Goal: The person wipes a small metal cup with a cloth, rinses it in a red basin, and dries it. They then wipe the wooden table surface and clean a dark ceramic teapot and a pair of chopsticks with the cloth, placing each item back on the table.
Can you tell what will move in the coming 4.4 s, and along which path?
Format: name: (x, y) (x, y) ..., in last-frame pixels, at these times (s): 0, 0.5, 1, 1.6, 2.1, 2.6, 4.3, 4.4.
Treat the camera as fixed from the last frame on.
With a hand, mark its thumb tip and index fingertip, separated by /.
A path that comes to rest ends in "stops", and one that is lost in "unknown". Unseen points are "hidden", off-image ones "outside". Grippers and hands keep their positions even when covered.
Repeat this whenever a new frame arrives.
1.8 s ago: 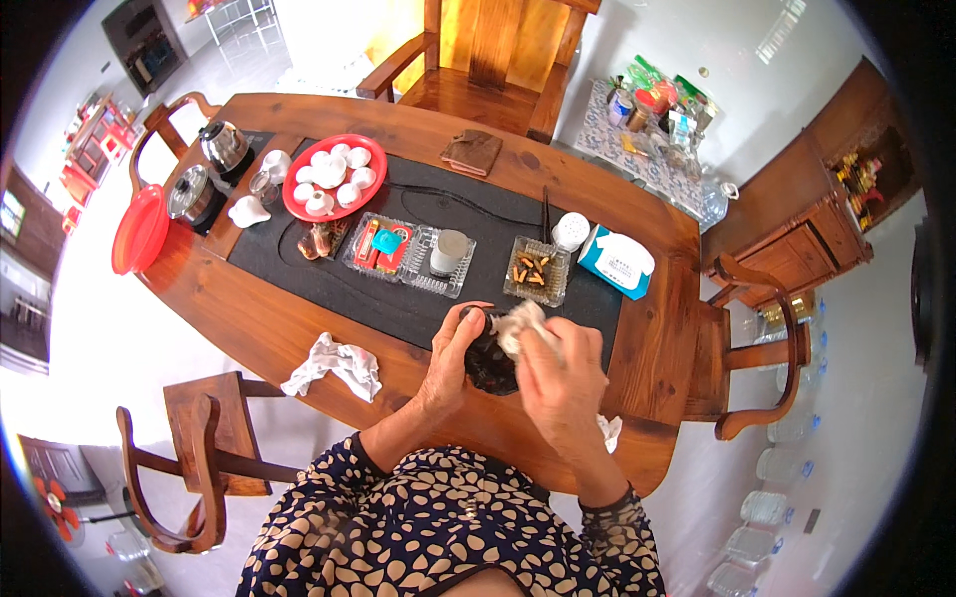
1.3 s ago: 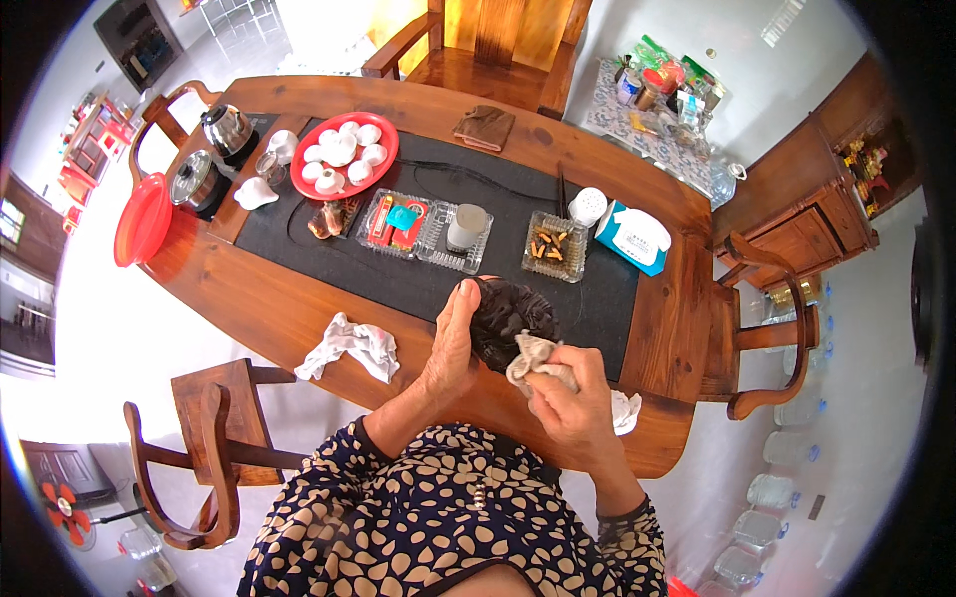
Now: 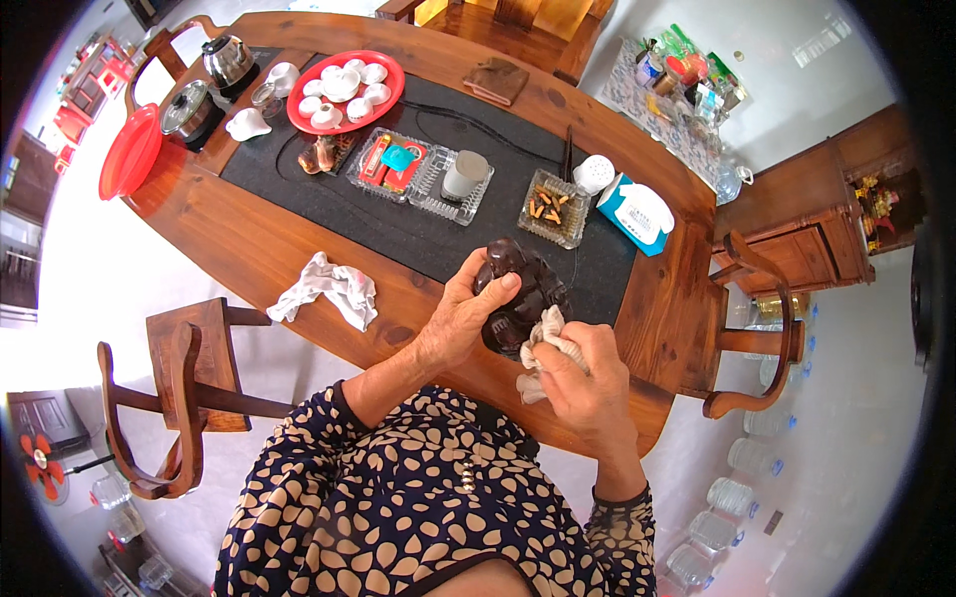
dark ceramic figurine-like teapot: (520, 297) (513, 293) (510, 292) (506, 296) (510, 319) (517, 325) (500, 323) (501, 326)
beige wiping cloth: (547, 348) (526, 346) (522, 362) (531, 340) (548, 300) (560, 320) (540, 343) (541, 343)
left hand: (511, 271)/(515, 255) (502, 268)/(503, 253) (496, 273)/(499, 251) (497, 281)/(497, 255) (518, 306)/(513, 271) (528, 325)/(525, 280) (509, 358)/(514, 285) (509, 363)/(516, 288)
right hand: (544, 369)/(543, 341) (526, 368)/(523, 350) (527, 371)/(527, 346) (531, 367)/(524, 342) (549, 313)/(549, 296) (569, 293)/(569, 277) (538, 311)/(539, 291) (537, 310)/(536, 290)

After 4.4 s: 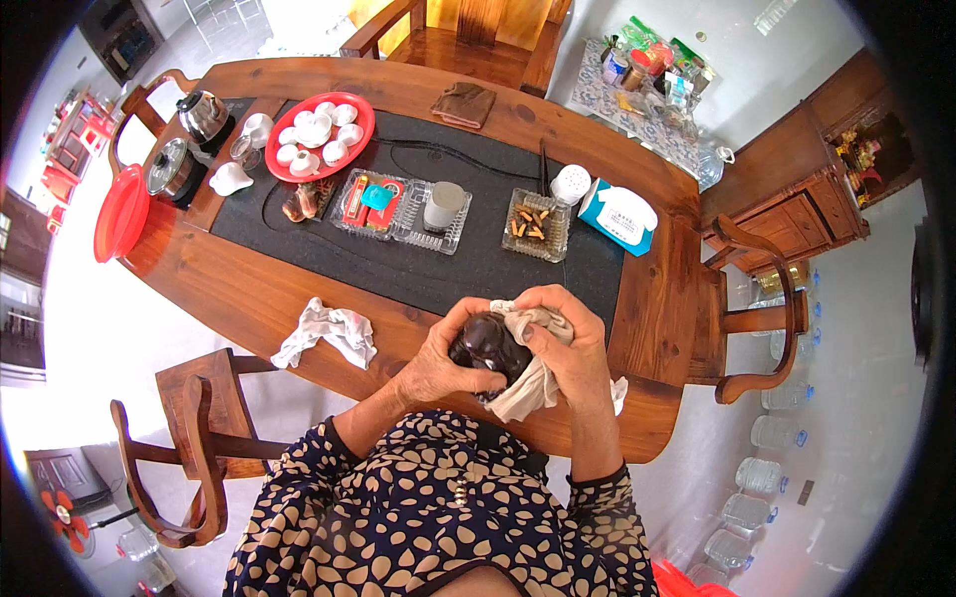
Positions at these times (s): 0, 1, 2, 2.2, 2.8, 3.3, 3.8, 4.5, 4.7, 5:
dark ceramic figurine-like teapot: (490, 351) (503, 380) (493, 346) (510, 360) (500, 297) (499, 306) (493, 311) (488, 329) (493, 354) (500, 362)
beige wiping cloth: (530, 363) (543, 368) (538, 352) (545, 320) (519, 368) (536, 366) (543, 327) (545, 354) (543, 336) (540, 342)
left hand: (503, 385)/(501, 312) (510, 415)/(501, 297) (506, 370)/(498, 295) (511, 380)/(504, 304) (501, 311)/(474, 256) (501, 326)/(474, 261) (502, 333)/(479, 261) (521, 393)/(496, 282) (520, 413)/(505, 302) (521, 419)/(501, 285)
right hand: (522, 331)/(519, 312) (522, 332)/(509, 322) (536, 357)/(539, 323) (558, 313)/(540, 300) (542, 348)/(543, 310) (572, 312)/(550, 283) (557, 315)/(556, 283) (525, 358)/(549, 322) (529, 338)/(545, 295) (536, 342)/(539, 317)

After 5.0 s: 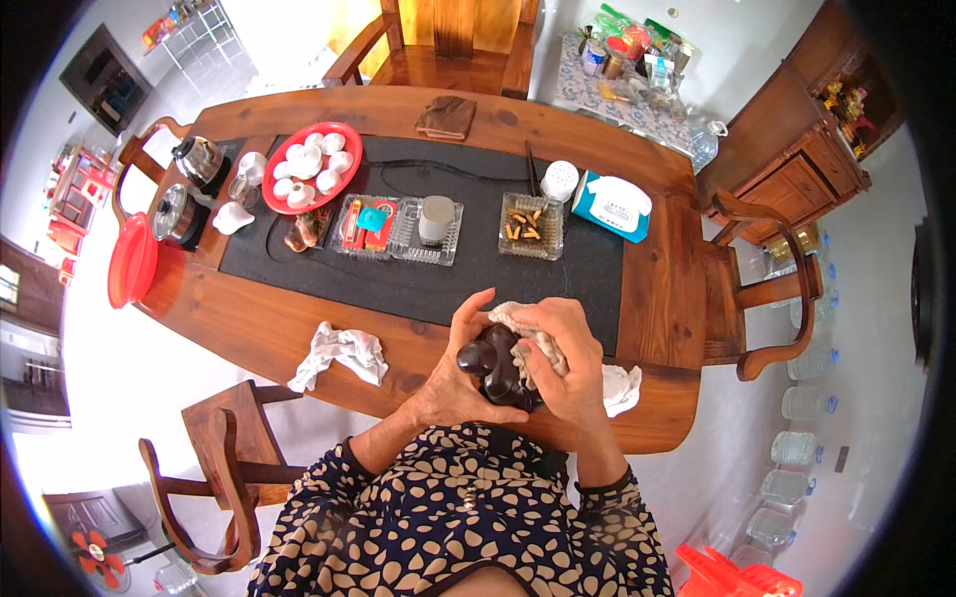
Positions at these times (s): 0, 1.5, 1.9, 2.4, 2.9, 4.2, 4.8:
dark ceramic figurine-like teapot: (497, 364) (494, 327) (490, 339) (499, 345) (500, 373) (505, 363) (501, 356)
beige wiping cloth: (532, 340) (550, 331) (542, 314) (545, 341) (511, 342) (553, 343) (530, 310)
left hand: (525, 418)/(491, 289) (529, 374)/(495, 281) (524, 384)/(493, 293) (525, 380)/(501, 303) (522, 374)/(513, 314) (521, 390)/(507, 318) (521, 387)/(486, 319)
right hand: (529, 340)/(527, 315) (538, 335)/(560, 307) (536, 309)/(538, 291) (531, 344)/(539, 321) (513, 342)/(502, 324) (547, 342)/(549, 323) (534, 307)/(523, 300)

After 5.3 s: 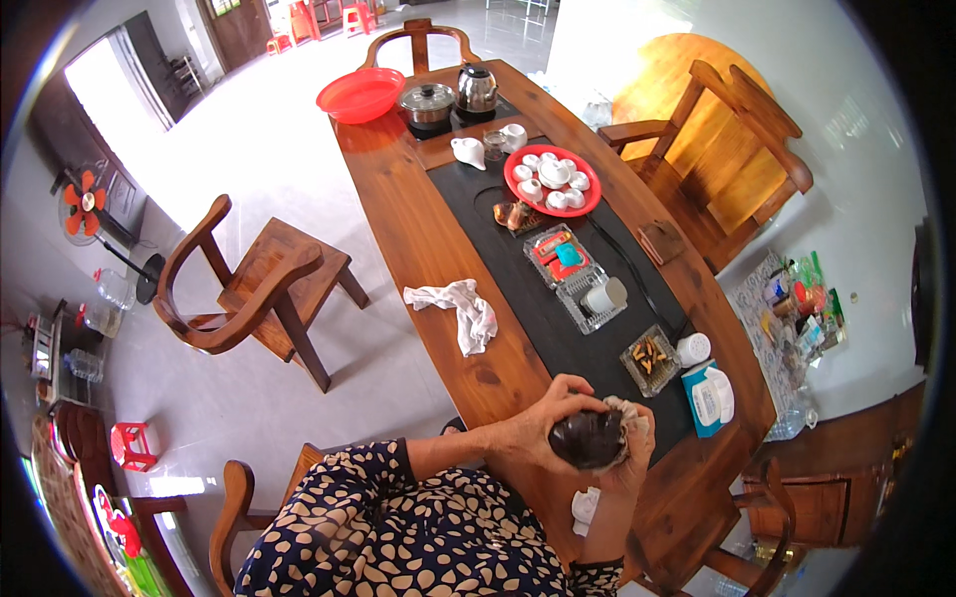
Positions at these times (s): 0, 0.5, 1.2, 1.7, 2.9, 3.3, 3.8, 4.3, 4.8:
dark ceramic figurine-like teapot: (587, 439) (569, 404) (562, 406) (563, 400) (556, 433) (558, 444) (552, 443) (554, 421) (561, 414)
beige wiping cloth: (626, 424) (611, 424) (599, 446) (599, 436) (587, 442) (608, 453) (589, 447) (585, 433) (591, 428)
left hand: (576, 470)/(606, 401) (564, 433)/(550, 361) (556, 431)/(576, 366) (555, 412)/(581, 352) (564, 401)/(584, 396) (565, 395)/(583, 406) (564, 398)/(581, 407) (568, 387)/(576, 387) (569, 386)/(584, 381)
right hand: (634, 418)/(630, 407) (612, 418)/(622, 407) (594, 437)/(600, 427) (579, 449)/(597, 414) (562, 469)/(564, 442) (587, 469)/(599, 448) (576, 467)/(580, 438) (566, 456)/(578, 414) (566, 448)/(594, 410)

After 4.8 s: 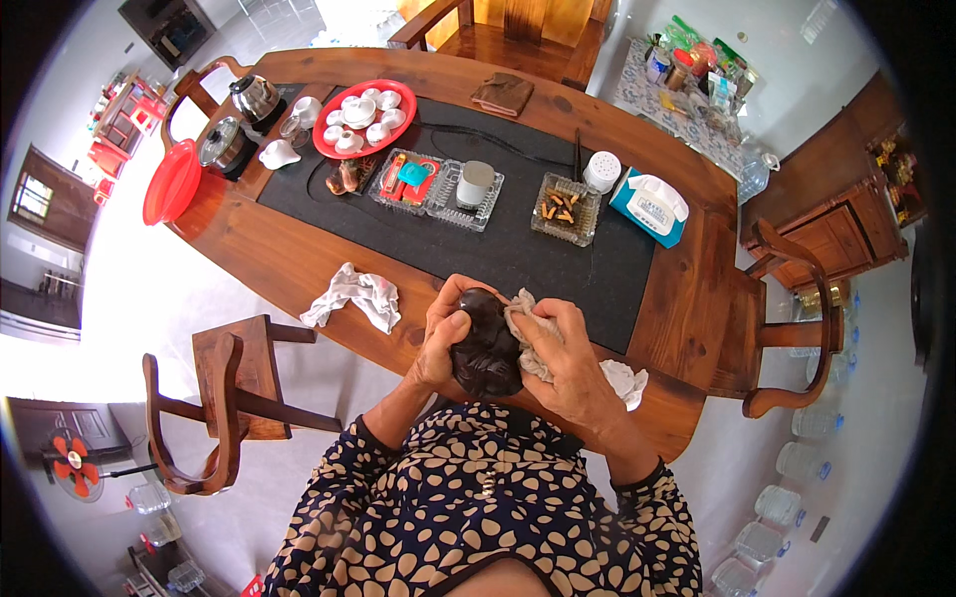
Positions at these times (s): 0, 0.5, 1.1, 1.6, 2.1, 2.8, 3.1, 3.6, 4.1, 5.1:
dark ceramic figurine-like teapot: (485, 345) (495, 340) (498, 307) (491, 310) (525, 308) (519, 323) (521, 330) (529, 335) (528, 327) (492, 299)
beige wiping cloth: (530, 334) (531, 342) (539, 368) (539, 355) (576, 327) (556, 313) (560, 348) (578, 339) (582, 340) (520, 356)
left hand: (468, 316)/(490, 293) (492, 310)/(511, 292) (457, 266)/(494, 264) (460, 283)/(484, 266) (512, 321)/(510, 277) (532, 352)/(518, 285) (527, 356)/(520, 295) (522, 360)/(533, 297) (513, 343)/(516, 291) (496, 303)/(481, 276)
right hand: (522, 368)/(518, 317) (523, 380)/(505, 342) (521, 390)/(524, 363) (524, 372)/(531, 336) (549, 327)/(572, 287) (545, 335)/(549, 308) (556, 359)/(559, 344) (574, 326)/(574, 309) (589, 325)/(575, 315) (514, 369)/(527, 338)

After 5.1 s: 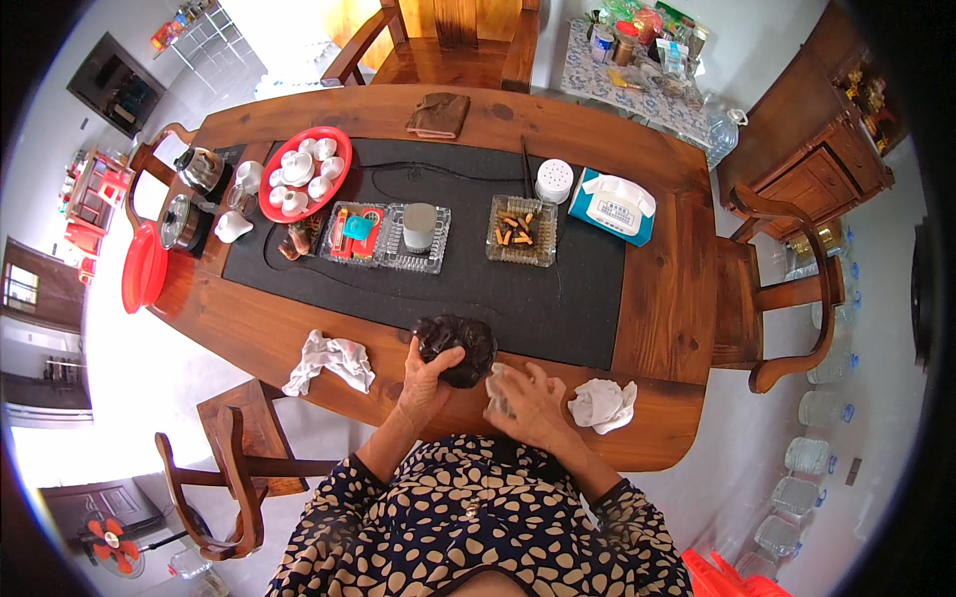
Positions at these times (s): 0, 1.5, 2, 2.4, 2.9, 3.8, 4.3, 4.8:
dark ceramic figurine-like teapot: (456, 348) (595, 286) (587, 280) (581, 278) (589, 261) stops
beige wiping cloth: (500, 393) (509, 395) (509, 395) (509, 395) (509, 395) (509, 395) (509, 395) (508, 360)
square glass ashtray with cigarette butts: (521, 230) (521, 230) (516, 236) (489, 243) stops
pair of dark chopsticks: (526, 167) (526, 167) (526, 167) (526, 167) (526, 167) (483, 251) (456, 305) (443, 311)
left hand: (461, 351)/(443, 323) (507, 267)/(495, 279) (494, 260)/(480, 272) (468, 268)/(456, 279) (465, 277)/(462, 289) (472, 294)/(457, 267) (455, 341)/(457, 324) (439, 365)/(448, 339)
right hand: (494, 408)/(503, 374) (605, 283)/(620, 271) (596, 276)/(613, 267) (589, 278)/(610, 265) (524, 203)/(524, 185) (478, 208)/(467, 201) (502, 345)/(501, 309) (501, 374)/(497, 358)

